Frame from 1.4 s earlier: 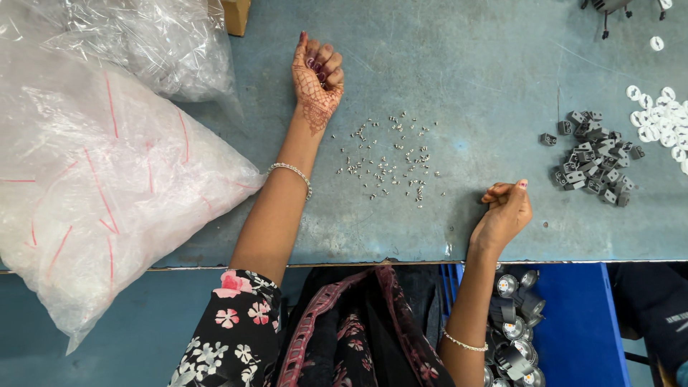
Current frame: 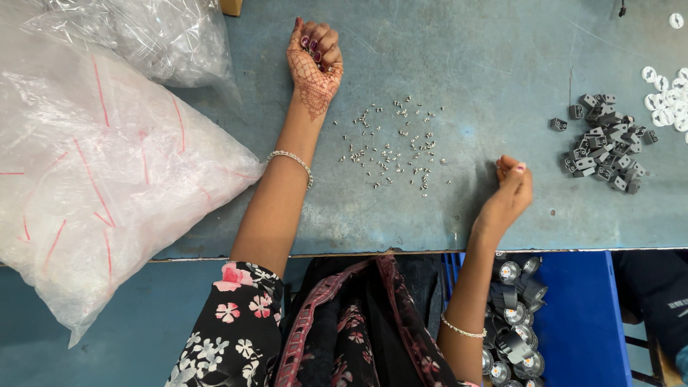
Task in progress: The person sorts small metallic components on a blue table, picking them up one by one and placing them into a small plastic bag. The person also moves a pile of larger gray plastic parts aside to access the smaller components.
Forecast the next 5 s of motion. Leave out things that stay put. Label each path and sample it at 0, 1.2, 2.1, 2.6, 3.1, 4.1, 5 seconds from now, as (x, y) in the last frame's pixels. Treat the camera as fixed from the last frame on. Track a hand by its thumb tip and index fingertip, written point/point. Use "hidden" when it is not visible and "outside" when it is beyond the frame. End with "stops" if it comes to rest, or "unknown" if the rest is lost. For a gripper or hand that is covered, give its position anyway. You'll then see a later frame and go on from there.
pile of small silver screws: (391, 145) (376, 149) (397, 150) stops
left hand: (301, 16)/(305, 43) (298, 10)/(300, 39) (299, 8)/(301, 39) (291, 11)/(293, 42) (290, 11)/(288, 36) (364, 22)/(352, 38) (543, 102)/(520, 119)
right hand: (518, 166)/(503, 160) (395, 113)/(385, 82) (408, 132)/(393, 125) (324, 170)/(321, 161) (409, 155)/(417, 128) (525, 182)/(501, 192) outside

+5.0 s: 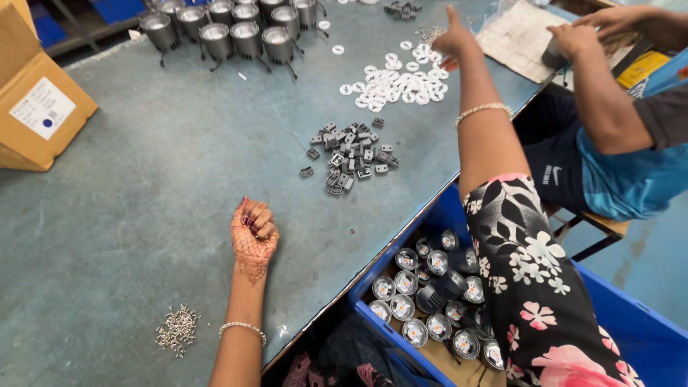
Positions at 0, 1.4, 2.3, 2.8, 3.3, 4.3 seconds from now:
small clear zip bag of screws: hidden hidden (474, 66) (474, 66) (402, 140) (212, 376)
left hand: (245, 200)/(244, 221) (225, 200)/(240, 215) (314, 201)/(288, 184) (326, 175)/(310, 146) (400, 105)/(393, 99) (230, 268)/(223, 271)
right hand: (433, 48)/(452, 5) (266, 202)/(257, 212) (309, 203)/(286, 188) (298, 195)/(283, 190) (317, 191)/(309, 194) (236, 253)/(242, 260)

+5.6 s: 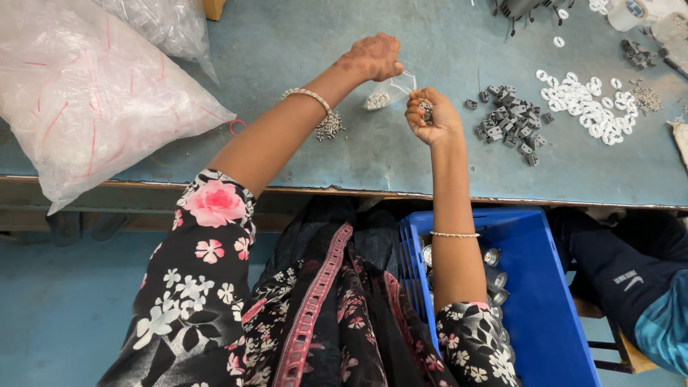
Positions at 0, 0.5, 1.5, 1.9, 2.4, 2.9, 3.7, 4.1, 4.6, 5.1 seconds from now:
handful of small silver screws: (426, 111) (441, 109) (426, 49) (420, 49) hidden hidden hidden hidden hidden hidden
left hand: (401, 67)/(390, 56) (394, 63)/(390, 58) (397, 61)/(393, 50) (397, 61)/(396, 60) (399, 63)/(398, 66) (399, 64)/(394, 66) (388, 38)/(384, 43) (386, 46)/(380, 44) (393, 61)/(384, 48) (376, 75)/(383, 72)
right hand: (418, 93)/(415, 96) (441, 89)/(436, 90) (436, 26)/(436, 35) (442, 21)/(433, 34) (441, 23)/(425, 38) (433, 28)/(428, 50) (389, 117)/(390, 110) (399, 84)/(401, 81) (412, 71)/(397, 67) (419, 95)/(416, 89)

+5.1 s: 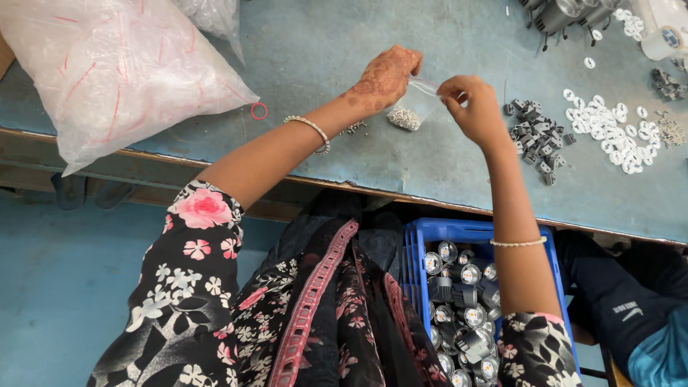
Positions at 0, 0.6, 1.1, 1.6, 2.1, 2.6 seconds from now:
left hand: (403, 74)/(411, 72) (396, 82)/(402, 81) (404, 89)/(405, 87) (407, 94)/(406, 90) (410, 98)/(410, 95) (411, 95)/(415, 94)
right hand: (445, 99)/(442, 92) (444, 106)/(445, 104) (439, 108)/(441, 107) (428, 109)/(431, 108) (426, 106)/(429, 104) (424, 100)/(429, 97)

